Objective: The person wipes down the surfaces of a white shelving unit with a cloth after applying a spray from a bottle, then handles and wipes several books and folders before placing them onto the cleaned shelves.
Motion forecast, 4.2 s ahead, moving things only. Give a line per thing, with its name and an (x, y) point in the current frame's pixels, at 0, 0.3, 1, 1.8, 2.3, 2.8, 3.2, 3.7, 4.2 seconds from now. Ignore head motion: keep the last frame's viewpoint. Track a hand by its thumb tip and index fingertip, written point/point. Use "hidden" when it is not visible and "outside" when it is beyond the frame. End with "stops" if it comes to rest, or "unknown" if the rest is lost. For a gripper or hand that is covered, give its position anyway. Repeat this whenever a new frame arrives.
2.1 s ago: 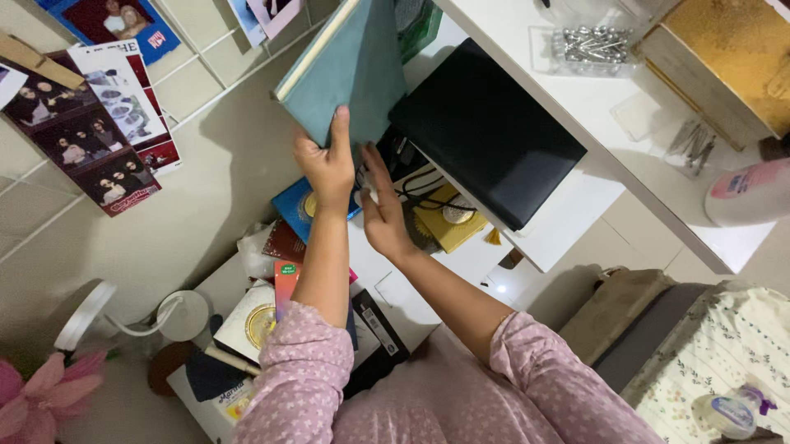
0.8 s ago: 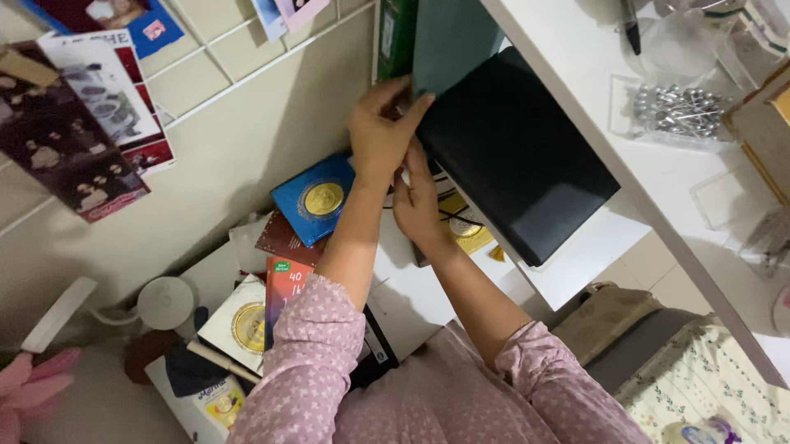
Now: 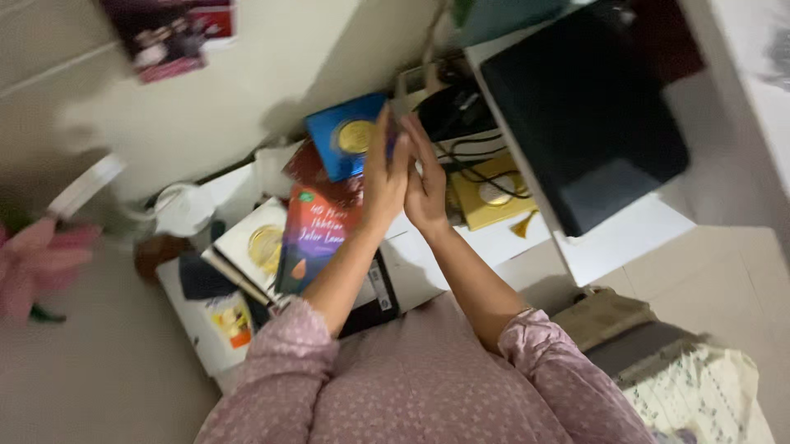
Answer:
orange and purple paperback: (318, 241) (301, 263) (327, 248) (379, 250) (361, 197) (390, 231) (418, 134) outside outside
crumpled white tissue: (385, 192) (367, 212) hidden hidden hidden hidden hidden (474, 125) (457, 94)
left hand: (407, 138)/(389, 106) (348, 249)/(333, 230) (317, 292)/(293, 250) (358, 292)/(339, 247) (287, 238)/(224, 191) (364, 273)/(354, 216) (372, 210)/(351, 121) (401, 79)/(394, 78) (455, 32)/(465, 10)
right hand: (410, 160)/(409, 124) (372, 212)/(361, 193) (305, 316)/(292, 255) (363, 256)/(408, 163) (417, 228)/(411, 226) (348, 292)/(346, 234) (466, 186)/(465, 168) (456, 113)/(523, 55) (440, 91)/(502, 23)

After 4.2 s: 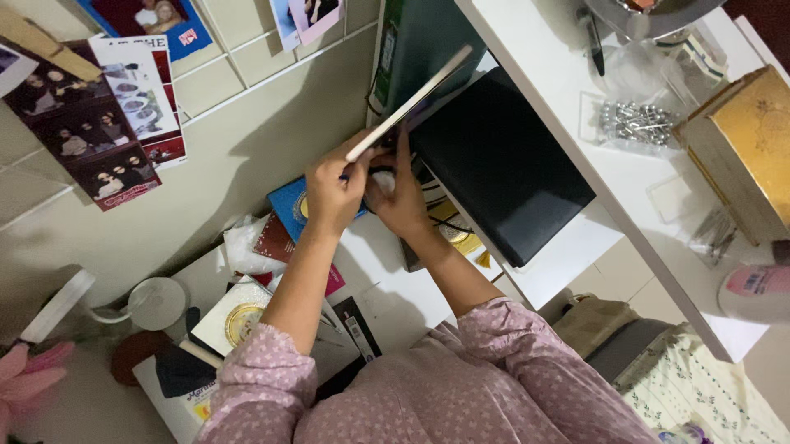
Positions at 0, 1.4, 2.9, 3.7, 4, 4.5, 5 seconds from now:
orange and purple paperback: (410, 104) (430, 102) (430, 102) (430, 102) (430, 102) (430, 102) hidden
silver book with gold emblem: (239, 321) (239, 321) (258, 351) (420, 306) (465, 280) (428, 243) (444, 250)
crumpled white tissue: (383, 184) (386, 224) hidden (557, 340) (549, 326) (535, 304) (464, 295)
left hand: (362, 148)/(367, 132) (318, 227)/(300, 205) (226, 368)/(233, 337) (397, 293)/(401, 274) (456, 268)/(457, 251) (419, 221)/(419, 211) (455, 211)/(457, 172)
right hand: (369, 184)/(408, 125) (370, 222)/(377, 184) (261, 346)/(248, 303) (573, 327)/(609, 299) (570, 313)/(592, 278) (584, 264)/(600, 242) (508, 278)/(519, 255)

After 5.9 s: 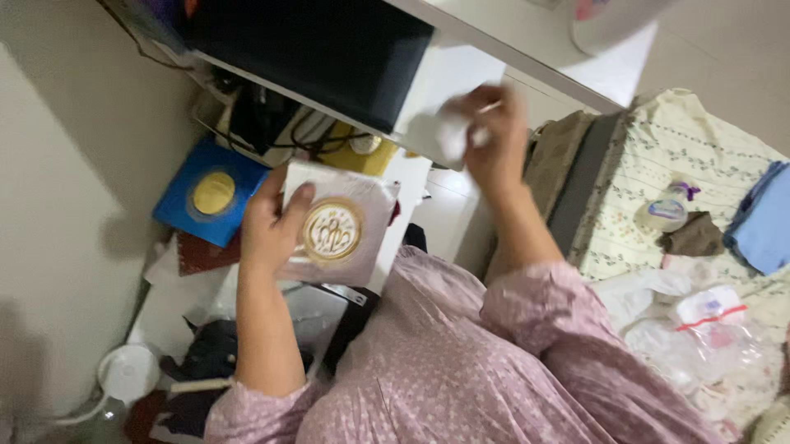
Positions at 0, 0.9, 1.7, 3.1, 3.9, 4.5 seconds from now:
silver book with gold emblem: (333, 228) (413, 247) (267, 262) outside (148, 2) outside
blue book with gold emblem: (211, 192) (211, 192) (211, 192) (211, 192) (211, 192) (193, 211)
crumpled white tissue: (454, 133) hidden (330, 234) (288, 207) stops
left hand: (311, 187)/(306, 166) (359, 252)/(352, 237) (258, 258)/(272, 248) outside (134, 49)/(100, 20) (198, 233)/(136, 237)
right hand: (473, 122)/(450, 108) (485, 229)/(457, 206) (322, 258)/(290, 222) outside (127, 36)/outside (275, 185)/(266, 183)

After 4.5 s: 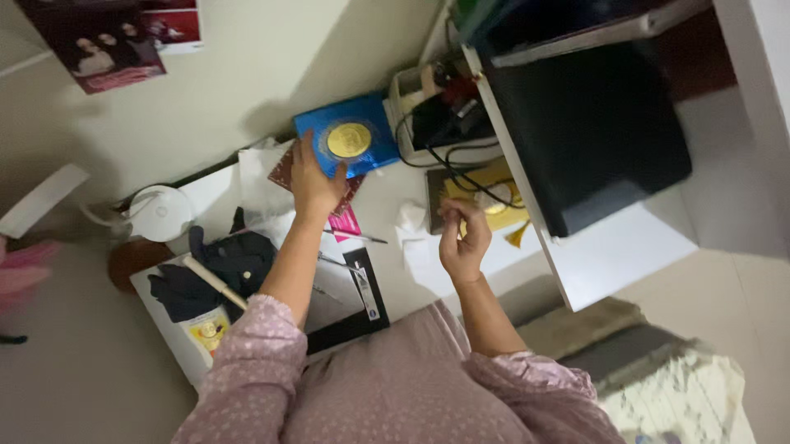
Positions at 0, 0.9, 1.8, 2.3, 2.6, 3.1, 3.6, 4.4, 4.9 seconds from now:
silver book with gold emblem: (592, 35) (636, 124) (621, 4) (598, 12) stops
blue book with gold emblem: (348, 138) (355, 125) (355, 125) (355, 125) (346, 127) (327, 173) (301, 200) (354, 179) (305, 165)
crumpled white tissue: (411, 222) (411, 222) (411, 222) (411, 222) (408, 209) (338, 185) (262, 191) (413, 195) (480, 179)
left hand: (344, 165)/(307, 128) (559, 179)/(629, 116) (605, 16)/(584, 15) (406, 105)/(393, 81) (324, 147)/(298, 124) (311, 201)/(311, 185) (252, 234)/(266, 226) (318, 191)/(326, 180) (344, 221)/(374, 196)
right hand: (453, 208)/(451, 203) (584, 246)/(658, 217) (488, 115)/(565, 49) (469, 168)/(482, 139) (412, 218)/(411, 190) (343, 194)/(328, 158) (252, 216)/(229, 149) (414, 230)/(387, 164) (453, 197)/(475, 147)

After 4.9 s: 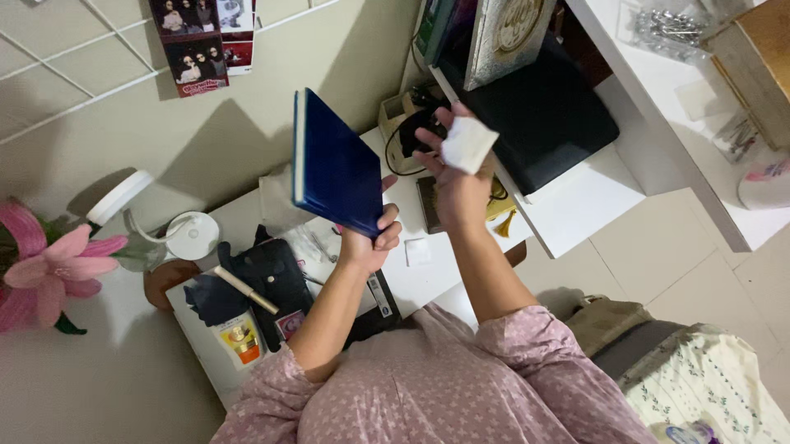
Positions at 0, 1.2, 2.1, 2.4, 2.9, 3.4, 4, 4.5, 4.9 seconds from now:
blue book with gold emblem: (336, 163) (345, 155) (393, 160) (479, 112) (563, 43) outside (554, 30) stops
small maroon booklet: (322, 186) (322, 186) (322, 186) (322, 186) (322, 186) (322, 186) (322, 186) (348, 192) (361, 198)
crumpled white tissue: (468, 144) (351, 131) (391, 205) (402, 225) (415, 217) (415, 217) (415, 217) (406, 231) (390, 207)
left hand: (371, 196)/(391, 179) (367, 201)/(387, 225) (354, 155)/(355, 151) (439, 112)/(424, 104) (559, 35)/(540, 26) (543, 16)/outside (422, 144)/(407, 107) (341, 197)/(314, 167) (346, 195)/(348, 195)
right hand: (452, 141)/(460, 108) (368, 149)/(364, 133) (397, 183)/(404, 157) (460, 224)/(431, 188) (504, 120)/(527, 87) (515, 78)/(543, 30) (484, 95)/(506, 56) (402, 231)/(395, 219) (392, 207)/(395, 189)

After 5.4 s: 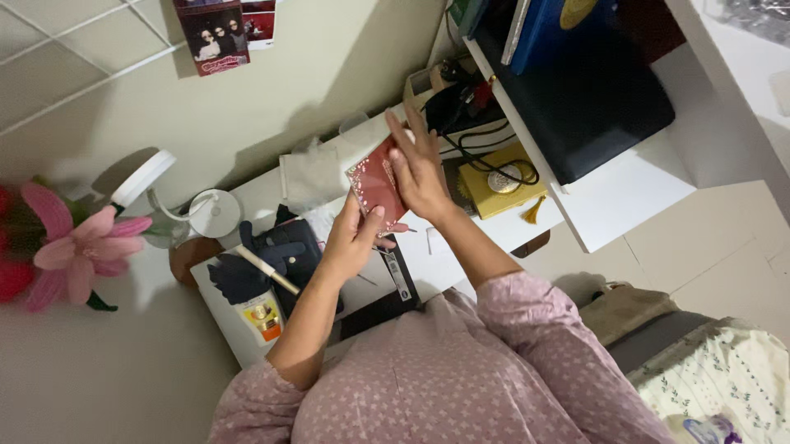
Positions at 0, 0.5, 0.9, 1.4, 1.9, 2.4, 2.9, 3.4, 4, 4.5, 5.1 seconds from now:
small maroon booklet: (380, 185) (409, 170) (387, 165) (453, 148) (596, 49) (634, 10) (609, 47) stops
yellow book with tassel: (501, 180) (501, 180) (501, 180) (501, 180) (501, 180) (501, 180) (501, 180) (530, 185) (481, 184) (465, 193) (403, 163)
dark brown book: (454, 183) (454, 183) (454, 183) (454, 183) (454, 183) (454, 183) (454, 183) (468, 192) (496, 212) (503, 209) (503, 209)
crumpled white tissue: (406, 139) (439, 155) (469, 169) (492, 166) (524, 147) (553, 130) (581, 113) (527, 174) (490, 217) (479, 224) (474, 194)
left hand: (379, 213)/(374, 184) (388, 236)/(396, 191) (381, 213)/(377, 179) (458, 207)/(452, 162) (582, 100)/(577, 56) (603, 53)/(596, 46) (514, 122)/(510, 106) (512, 204)/(513, 163) (463, 223)/(449, 166) (455, 212)/(432, 178) (384, 185)/(361, 174)
right hand: (391, 148)/(387, 112) (422, 148)/(404, 147) (476, 153)/(460, 119) (485, 174)/(502, 123) (583, 160)/(593, 116) (599, 107)/(616, 48) (573, 100)/(585, 83) (499, 199)/(502, 191) (483, 216)/(496, 210) (477, 226)/(479, 216) (462, 207)/(451, 195)

